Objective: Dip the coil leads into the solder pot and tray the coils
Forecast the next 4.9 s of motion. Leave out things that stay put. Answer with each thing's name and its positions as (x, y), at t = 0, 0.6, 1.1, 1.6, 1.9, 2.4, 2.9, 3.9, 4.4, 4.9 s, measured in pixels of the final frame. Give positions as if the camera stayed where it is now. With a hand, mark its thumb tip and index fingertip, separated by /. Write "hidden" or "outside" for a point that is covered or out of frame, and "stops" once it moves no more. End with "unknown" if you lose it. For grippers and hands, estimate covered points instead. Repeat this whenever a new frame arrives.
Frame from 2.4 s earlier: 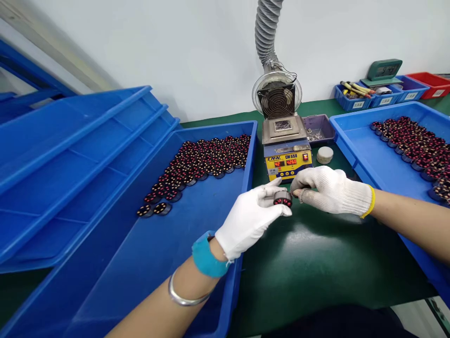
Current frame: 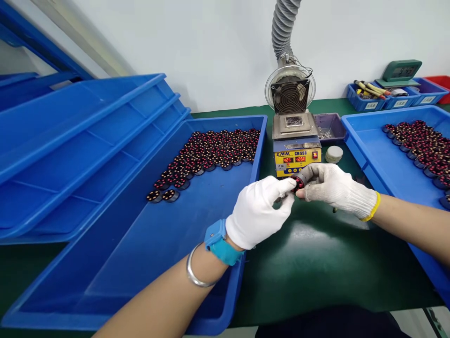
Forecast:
round black coil with red dots: (297, 183) (297, 184) (294, 187) (297, 184) (295, 188) (295, 182) (302, 162) (295, 110) (284, 116) (293, 109)
left hand: (287, 195)/(294, 186) (299, 204)/(281, 202) (278, 181)/(273, 163) (300, 207)/(276, 203) (295, 195)/(284, 211) (299, 201)/(290, 217) (298, 192)/(292, 204) (305, 229)/(298, 228) (293, 184)/(288, 174) (282, 177)/(282, 176)
right hand: (294, 197)/(299, 186) (295, 196)/(301, 186) (298, 197)/(296, 186) (301, 193)/(294, 184) (299, 194)/(293, 183) (297, 187)/(294, 176) (305, 162)/(302, 155) (296, 111)/(297, 107) (284, 117)/(289, 114) unknown

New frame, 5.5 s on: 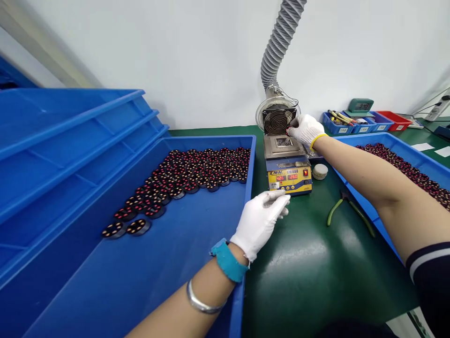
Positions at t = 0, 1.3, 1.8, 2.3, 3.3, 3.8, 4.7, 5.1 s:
round black coil with orange dots: (113, 230) (113, 230) (113, 230) (113, 230) hidden hidden hidden (269, 188)
round black coil with orange dots: (139, 226) (139, 226) (139, 226) (139, 226) (151, 234) (158, 239) (178, 240) (178, 240)
left hand: (290, 196)/(287, 194) (297, 203)/(291, 198) (300, 206)/(293, 202) (301, 208)/(294, 204) unknown
right hand: (289, 131)/(292, 129) (297, 125)/(300, 132) (294, 132)/(298, 132) (301, 125)/(302, 132) (401, 186)/(404, 176) (291, 257)/(285, 250) (294, 249)/(287, 244) (287, 212)/(279, 189)

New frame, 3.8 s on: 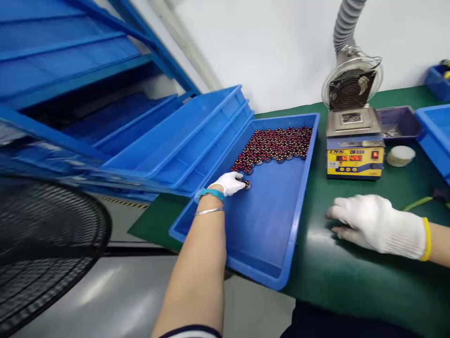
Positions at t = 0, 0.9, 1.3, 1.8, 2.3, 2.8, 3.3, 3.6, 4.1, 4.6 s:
round black coil with orange dots: hidden hidden (340, 158) (346, 176) (340, 179) (347, 182) (349, 179) (348, 181) (353, 180) (356, 174)
round black coil with orange dots: (246, 185) (255, 189) stops
left hand: (249, 183)/(245, 178) (250, 165)/(252, 168) (328, 155)/(328, 154) (344, 171)/(339, 162) (334, 190)/(337, 165) (340, 192)/(344, 167) (333, 189)/(330, 182) (345, 192)/(334, 188) (342, 185)/(335, 196) (356, 190)/(340, 206)
right hand: (338, 230)/(333, 223) (343, 225)/(336, 219) (340, 188)/(336, 165) (344, 186)/(335, 171) (344, 184)/(346, 196) (348, 181)/(337, 177) (352, 183)/(346, 171) (351, 185)/(344, 172) (350, 182)/(345, 174) (351, 175)/(348, 168)

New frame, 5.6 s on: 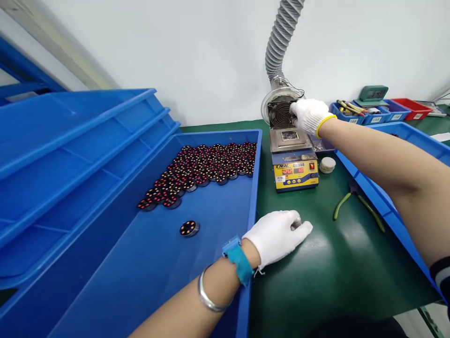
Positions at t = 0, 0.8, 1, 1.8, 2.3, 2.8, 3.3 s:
round black coil with orange dots: (294, 118) (290, 119) (286, 123) (290, 126) (273, 173) (285, 165) (301, 121)
left hand: (312, 225)/(297, 237) (312, 227)/(304, 232) (311, 216)/(305, 214) (308, 212)/(305, 210) (285, 188)/(280, 178) (285, 187)/(283, 182) (292, 191)/(290, 188)
right hand: (295, 121)/(295, 115) (292, 122)/(292, 116) (287, 124)/(287, 117) (296, 127)/(293, 121) (275, 170)/(271, 158) (283, 166)/(278, 161) (297, 127)/(298, 123)

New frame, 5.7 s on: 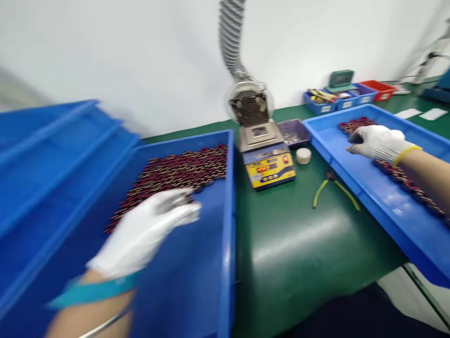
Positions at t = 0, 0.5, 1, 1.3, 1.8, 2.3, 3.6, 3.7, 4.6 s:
round black coil with orange dots: (187, 199) (253, 194) (252, 201) (256, 204) (264, 205) (269, 199) (267, 186) (265, 190) (269, 146)
left hand: (201, 206)/(196, 194) (266, 199)/(248, 185) (265, 198)/(258, 181) (266, 204)/(253, 186) (271, 209)/(266, 196) (258, 211)/(264, 202) (256, 206)/(255, 212) (266, 201)/(259, 209) (286, 220)/(282, 233)
right hand: (346, 152)/(350, 144) (269, 220)/(262, 204) (269, 216)/(261, 194) (267, 211)/(259, 191) (273, 205)/(261, 190) (273, 203)/(262, 185) (268, 189)/(262, 181) (267, 194)/(260, 185) (272, 148)/(266, 138)

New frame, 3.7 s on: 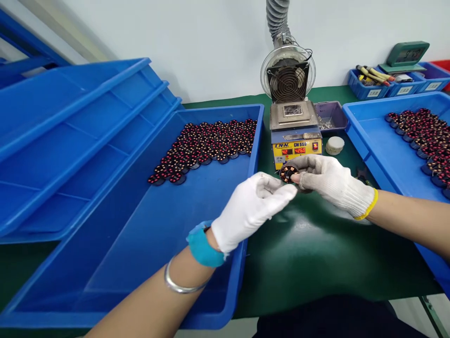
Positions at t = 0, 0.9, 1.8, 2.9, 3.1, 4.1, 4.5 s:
round black coil with orange dots: (288, 174) (303, 126) (294, 100) (280, 163) (293, 108) (298, 86) (303, 84)
left hand: (292, 186)/(281, 192) (308, 211)/(301, 222) (309, 223)/(304, 217) (279, 174)/(281, 171) (282, 173)/(283, 172) (288, 176)/(289, 177) (244, 156)/(234, 147)
right hand: (292, 178)/(286, 167) (307, 129)/(301, 116) (300, 102)/(294, 94) (277, 161)/(276, 161) (292, 111)/(295, 107) (296, 93)/(302, 90) (301, 86)/(306, 92)

